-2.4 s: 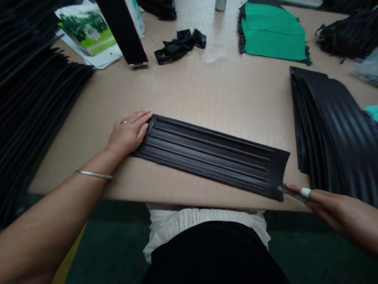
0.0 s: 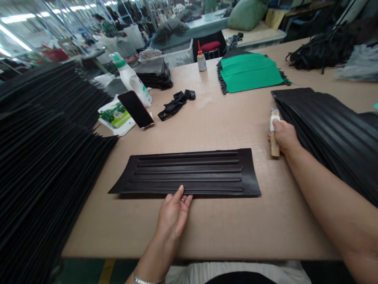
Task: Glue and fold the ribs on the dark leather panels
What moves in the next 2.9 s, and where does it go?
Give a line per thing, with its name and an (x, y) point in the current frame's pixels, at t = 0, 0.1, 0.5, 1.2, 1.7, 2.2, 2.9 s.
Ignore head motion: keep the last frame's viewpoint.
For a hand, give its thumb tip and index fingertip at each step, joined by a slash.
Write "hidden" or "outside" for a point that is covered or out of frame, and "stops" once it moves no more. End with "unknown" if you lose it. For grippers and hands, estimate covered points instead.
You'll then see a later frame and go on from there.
single dark ribbed leather panel: (188, 174) (194, 180) (189, 192) (209, 185) stops
wooden glue brush with white tape: hidden (276, 133) (262, 156) (266, 139) (266, 137) (265, 143) (265, 143)
left hand: (185, 189)/(178, 193) (196, 194)/(189, 205) (214, 192)/(219, 183) (217, 191)/(214, 172) (216, 210)/(215, 190) (193, 180)/(191, 168) (189, 177)/(192, 168)

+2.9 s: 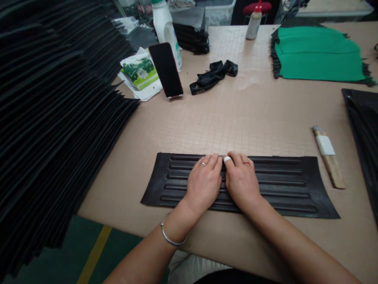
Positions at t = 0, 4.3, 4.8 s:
left hand: (218, 170)/(223, 160) (182, 214)/(186, 201) (179, 216)/(184, 200)

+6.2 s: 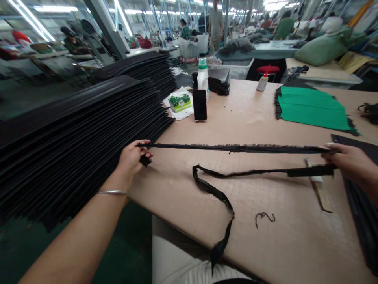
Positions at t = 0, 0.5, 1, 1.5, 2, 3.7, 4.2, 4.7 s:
long black fabric strip: (254, 149) (270, 160) (240, 130) (227, 150) (216, 163) stops
bundle of dark ribbed leather panels: (71, 118) (71, 118) (71, 118) (71, 118) (71, 118) (71, 118) (71, 118) (33, 130)
left hand: (148, 150)/(150, 142) (194, 140)/(194, 137) (177, 125)/(178, 130) (156, 145)/(153, 145) (172, 159)/(171, 148) unknown
right hand: (321, 148)/(320, 150) (278, 127)/(281, 130) (306, 137)/(303, 138) unknown

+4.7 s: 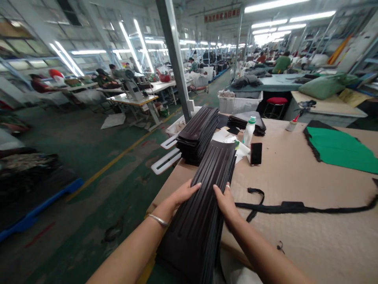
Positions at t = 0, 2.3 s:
bundle of dark ribbed leather panels: (204, 201) (214, 163)
left hand: (202, 183)/(202, 181) (203, 165)/(202, 157)
right hand: (215, 184)/(226, 182) (220, 176)/(221, 171)

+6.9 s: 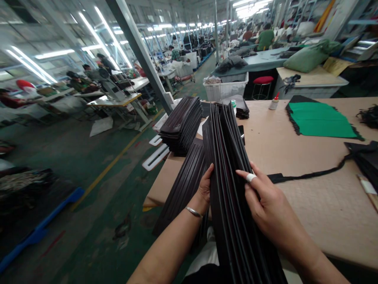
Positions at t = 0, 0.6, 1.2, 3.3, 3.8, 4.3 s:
bundle of dark ribbed leather panels: (233, 193) (237, 198) (238, 195) (305, 185) stops
bundle of dark ribbed leather panels: (184, 183) (184, 183) (184, 183) (198, 180) (188, 188) (185, 183)
left hand: (215, 168)/(226, 173) (216, 168)/(229, 172) (217, 168)/(231, 172) (197, 155)/(197, 154) (189, 170)/(190, 169) (184, 169)/(187, 169)
right hand: (246, 185)/(236, 171) (240, 192)/(239, 181) (245, 188)/(239, 176) (253, 174)/(252, 173) unknown

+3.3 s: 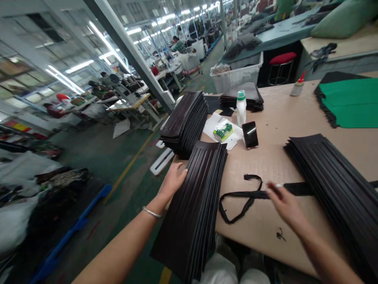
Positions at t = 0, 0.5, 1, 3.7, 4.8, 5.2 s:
bundle of dark ribbed leather panels: (194, 201) (175, 203) (167, 196) hidden outside outside
left hand: (195, 167)/(196, 164) (189, 180)/(192, 178) (184, 180)/(188, 179) unknown

